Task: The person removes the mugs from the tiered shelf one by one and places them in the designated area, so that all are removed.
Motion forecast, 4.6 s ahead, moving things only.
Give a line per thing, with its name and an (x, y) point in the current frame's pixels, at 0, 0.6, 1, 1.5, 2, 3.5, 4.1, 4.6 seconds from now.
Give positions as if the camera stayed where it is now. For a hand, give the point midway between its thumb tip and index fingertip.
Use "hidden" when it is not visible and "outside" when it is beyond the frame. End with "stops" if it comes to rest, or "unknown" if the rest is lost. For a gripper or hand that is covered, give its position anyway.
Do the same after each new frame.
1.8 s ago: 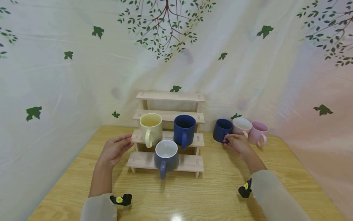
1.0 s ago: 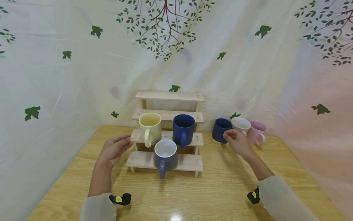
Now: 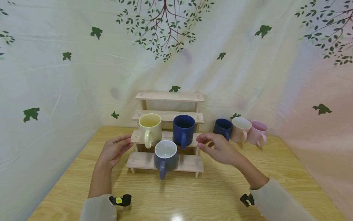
navy blue mug: (184, 130) (184, 130) (184, 130) (184, 129) (183, 129) (191, 131) (195, 132) (206, 132)
right hand: (198, 144) (189, 146) (184, 145) (182, 142) (182, 142) (205, 135) (210, 136) (223, 136)

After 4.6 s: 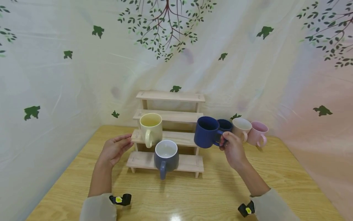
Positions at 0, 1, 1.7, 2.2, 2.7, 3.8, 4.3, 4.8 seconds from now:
navy blue mug: (207, 132) (244, 135) (263, 143) (267, 148) (271, 152) stops
right hand: (224, 136) (258, 142) (276, 149) (280, 152) (284, 157) (280, 160) (281, 161) (286, 151)

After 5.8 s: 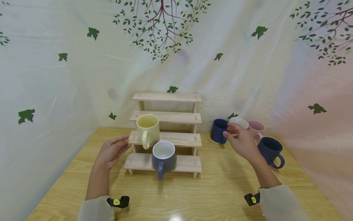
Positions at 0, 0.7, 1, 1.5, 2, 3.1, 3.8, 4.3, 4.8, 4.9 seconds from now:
pale yellow mug: (148, 129) (148, 129) (148, 129) (148, 129) (148, 129) (148, 129) (148, 128) (148, 128) (139, 130) (138, 128)
right hand: (226, 128) (189, 134) (179, 135) (164, 139) (153, 142) (143, 144) (144, 142) (147, 138) (145, 135) (145, 134)

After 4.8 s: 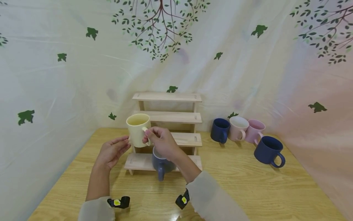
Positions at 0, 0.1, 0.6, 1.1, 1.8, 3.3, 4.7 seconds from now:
pale yellow mug: (139, 130) (138, 128) (143, 121) (163, 115) (200, 113) (247, 133) (250, 149)
right hand: (145, 135) (145, 134) (151, 129) (170, 123) (207, 122) (251, 142) (256, 153)

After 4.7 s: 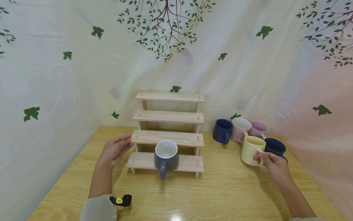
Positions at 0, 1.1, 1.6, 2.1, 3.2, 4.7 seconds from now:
right hand: (259, 154) (257, 160) (260, 155) (241, 148) (189, 162) (166, 176)

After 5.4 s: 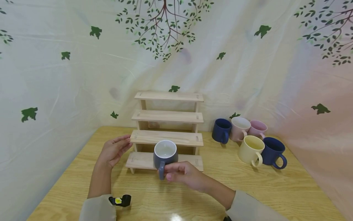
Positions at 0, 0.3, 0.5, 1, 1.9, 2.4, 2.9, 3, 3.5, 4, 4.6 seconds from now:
gray mug with white interior: (165, 155) (166, 155) (164, 155) (163, 157) (165, 157) (170, 156) (180, 145) (183, 143) (202, 133) (219, 131) (226, 139)
right hand: (164, 174) (164, 175) (165, 175) (169, 172) (179, 164) (185, 161) (197, 153) (200, 151) (219, 144) (235, 143) (238, 149)

